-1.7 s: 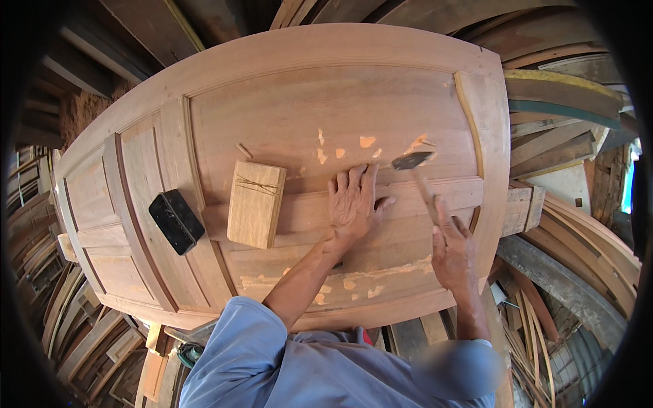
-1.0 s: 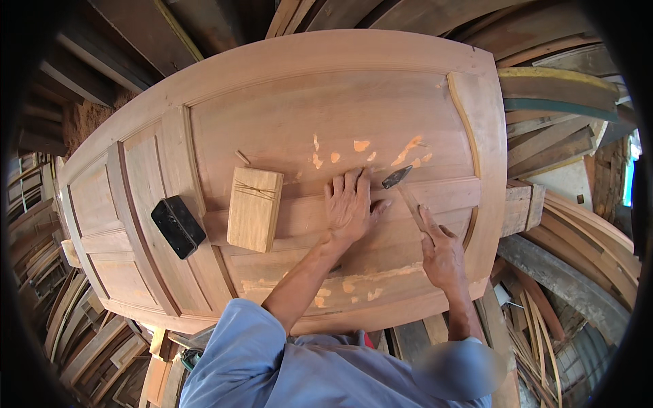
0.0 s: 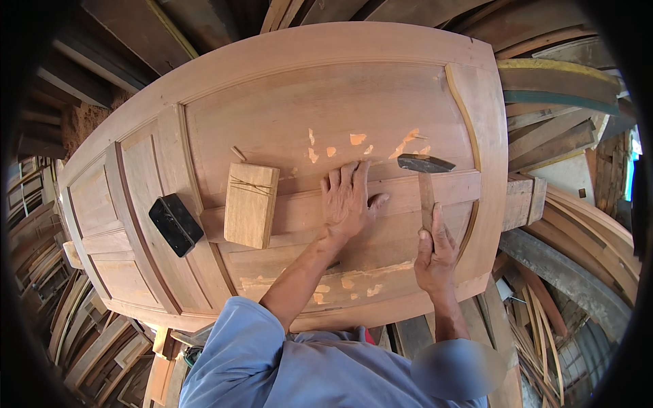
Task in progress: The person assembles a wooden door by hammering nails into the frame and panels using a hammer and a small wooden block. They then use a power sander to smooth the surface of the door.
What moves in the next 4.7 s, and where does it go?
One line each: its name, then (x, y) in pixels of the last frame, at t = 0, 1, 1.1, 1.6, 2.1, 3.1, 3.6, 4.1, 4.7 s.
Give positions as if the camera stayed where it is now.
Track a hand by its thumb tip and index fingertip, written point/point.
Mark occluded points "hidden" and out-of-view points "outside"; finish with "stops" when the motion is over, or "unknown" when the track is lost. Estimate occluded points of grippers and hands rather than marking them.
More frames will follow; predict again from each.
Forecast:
hammer with wooden handle: (426, 196) (407, 185) (409, 177) (406, 184) (423, 157) (451, 230) (453, 224) (440, 180) (411, 192)
thin metal nail punch: (334, 265) (334, 265) (334, 265) (334, 265) (334, 265) (326, 265) (348, 208) (367, 187) (374, 188)
left hand: (385, 198)/(366, 160) (346, 224)/(331, 191) (347, 222)/(332, 190) (349, 222)/(333, 190) (349, 220)/(333, 189) (320, 272)/(317, 263) (347, 220)/(346, 211) (363, 195)/(366, 187) (363, 197)/(368, 192)
right hand: (418, 235)/(422, 204) (435, 216)/(425, 183) (437, 212)/(429, 177) (440, 208)/(430, 179) (442, 199)/(434, 166) (448, 228)/(443, 226) (445, 227)/(441, 227) (449, 214)/(456, 177) (434, 222)/(427, 186)

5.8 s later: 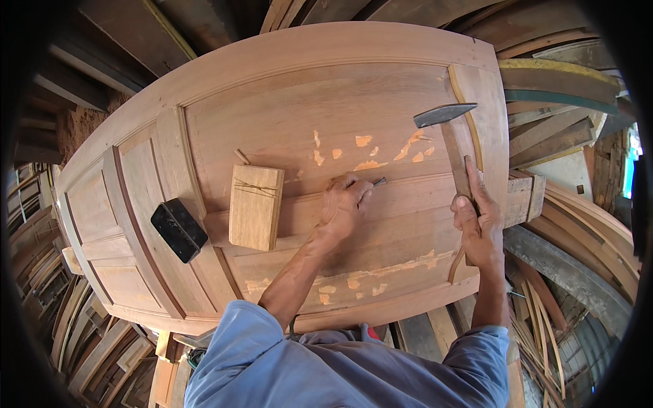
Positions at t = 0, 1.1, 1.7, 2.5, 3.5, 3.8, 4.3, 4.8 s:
hammer with wooden handle: (457, 165) (453, 173) (437, 178) (454, 242) (447, 248) stops
thin metal nail punch: (374, 184) (377, 187) (376, 186) (386, 201) (324, 289) (308, 312) (328, 283) (353, 287)
left hand: (366, 194)/(368, 188) (365, 197)/(369, 194) (366, 193)/(369, 189) (376, 202)/(382, 195) (336, 281)/(335, 275) (316, 293)/(325, 286) (333, 273)/(337, 270) (356, 280)/(355, 275)
right hand: (460, 199)/(465, 162) (449, 207)/(450, 172) (449, 207)/(454, 171) (448, 241)/(445, 239) (360, 278)/(362, 255) (334, 296)/(331, 287) (352, 286)/(353, 278) (357, 278)/(357, 277)

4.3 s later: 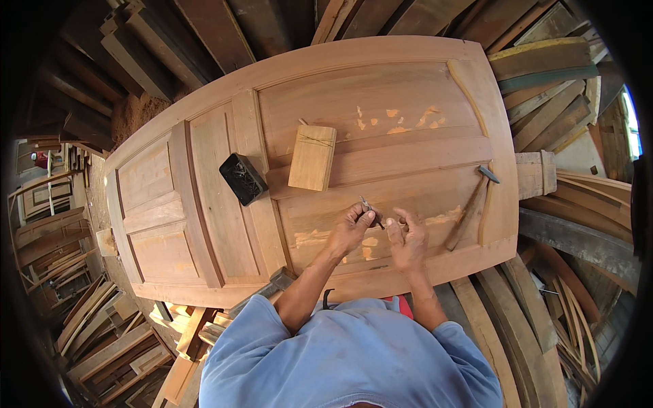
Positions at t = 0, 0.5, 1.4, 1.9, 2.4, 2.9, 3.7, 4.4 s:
thin metal nail punch: (372, 215) (391, 218) (407, 214) (403, 214) (381, 206) (365, 205) stops
left hand: (376, 214)/(379, 215) (395, 223)/(394, 222) (406, 218)/(407, 216) (400, 213)/(397, 215) (384, 208)/(380, 208) (370, 207)/(365, 205) stops
right hand: (392, 221)/(393, 217) (396, 214)/(396, 216) (416, 207)/(411, 208) (409, 205)/(406, 207) (412, 201)/(408, 202) (427, 192)/(438, 177) (424, 189)/(429, 181) (427, 184)/(432, 176)

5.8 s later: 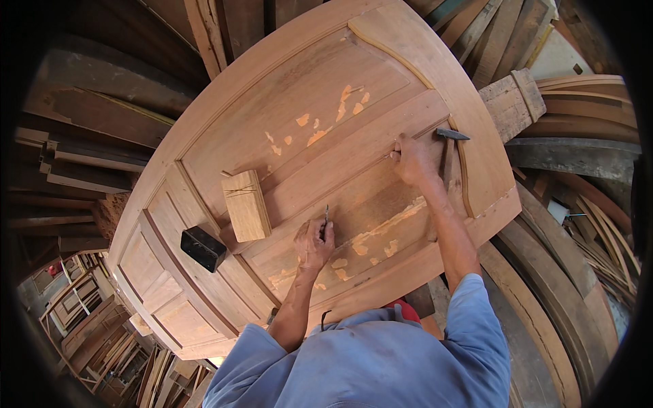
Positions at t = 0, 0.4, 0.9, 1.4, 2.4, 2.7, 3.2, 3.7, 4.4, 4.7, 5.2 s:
thin metal nail punch: (324, 224) (324, 223) (322, 223) (346, 226) (354, 214) (359, 213) (377, 214) (373, 223) (361, 209) (353, 211) (353, 213)
left hand: (330, 224)/(324, 224) (330, 224)/(324, 224) (329, 223)/(326, 220) (344, 225)/(348, 227) (359, 216)/(356, 215) (366, 216)/(360, 215) (379, 221)/(371, 221) (375, 221)/(371, 221) (361, 211)/(357, 211) (356, 216)/(351, 215) (354, 220)/(349, 217)
right hand: (389, 154)/(399, 146) (392, 154)/(401, 145) (385, 179)/(387, 175) (348, 217)/(348, 219) (494, 206)/(500, 195) (492, 206)/(495, 200) (390, 219)/(392, 219) (381, 210)/(381, 215) (373, 193)/(372, 196) (363, 199)/(365, 191) (359, 192)/(359, 189)

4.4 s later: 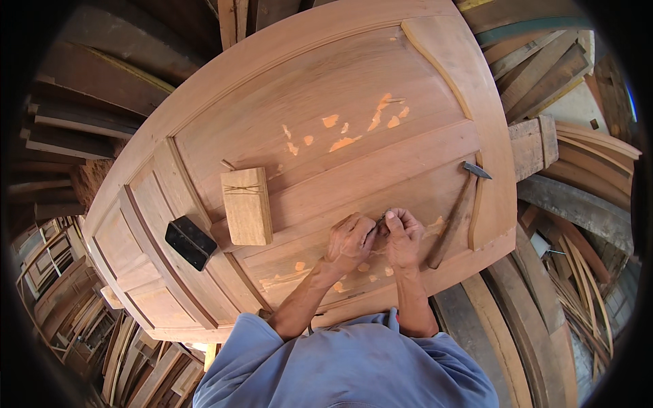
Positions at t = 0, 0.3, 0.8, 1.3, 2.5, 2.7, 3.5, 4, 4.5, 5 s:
thin metal nail punch: (373, 228) (363, 228) (361, 228) (373, 227) (374, 227) (372, 227) (232, 252) (234, 207) (239, 158) (260, 118)
left hand: (373, 230)/(370, 231) (364, 233)/(361, 233) (360, 235)/(358, 232) (364, 237)/(363, 231) (368, 236)/(362, 232) (367, 233)/(361, 231) (238, 250)/(236, 246) (197, 238)/(188, 244) (235, 156)/(222, 135) (251, 116)/(242, 95)
right hand: (389, 214)/(387, 217) (378, 219)/(381, 211) (375, 211)/(375, 207) (393, 164)/(383, 155) (396, 170)/(380, 157) (400, 163)/(385, 151) (414, 211)/(428, 188) (273, 201)/(273, 175) (357, 179)/(366, 157) (356, 183)/(363, 164)

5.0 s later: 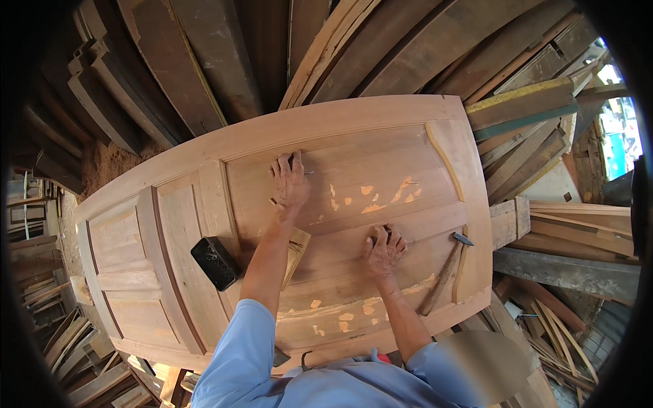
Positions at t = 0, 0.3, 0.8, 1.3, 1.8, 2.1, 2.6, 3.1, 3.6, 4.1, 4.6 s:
hammer with wooden handle: (445, 271) (445, 271) (445, 271) (445, 271) (445, 271) (443, 267) (446, 315) (424, 330) (407, 323) (401, 318) (412, 334)
thin metal nail punch: (306, 173) (303, 167) (298, 164) (294, 162) (305, 162) hidden hidden hidden hidden hidden hidden
light wooden block: (292, 255) (292, 255) (292, 255) (292, 255) (292, 255) (292, 255) (292, 255) (292, 255) (292, 255) (292, 255) (286, 241)
left hand: (298, 169)/(298, 150) (296, 167)/(297, 151) (291, 165)/(294, 150) (288, 162)/(290, 148) (306, 167)/(307, 162) (377, 308)/(377, 288) (374, 309)/(379, 293) (372, 306)/(375, 289) (377, 307)/(381, 291) (375, 309)/(379, 293) (308, 238)/(272, 222)
right hand: (369, 242)/(378, 228) (368, 242)/(377, 228) (360, 265)/(366, 264) (355, 265)/(363, 262) (423, 287)/(440, 279) (428, 283)/(450, 272) (428, 334)/(433, 328) (413, 339)/(411, 333) (390, 331)/(389, 328) (387, 326)/(385, 323) (399, 342)/(393, 342)

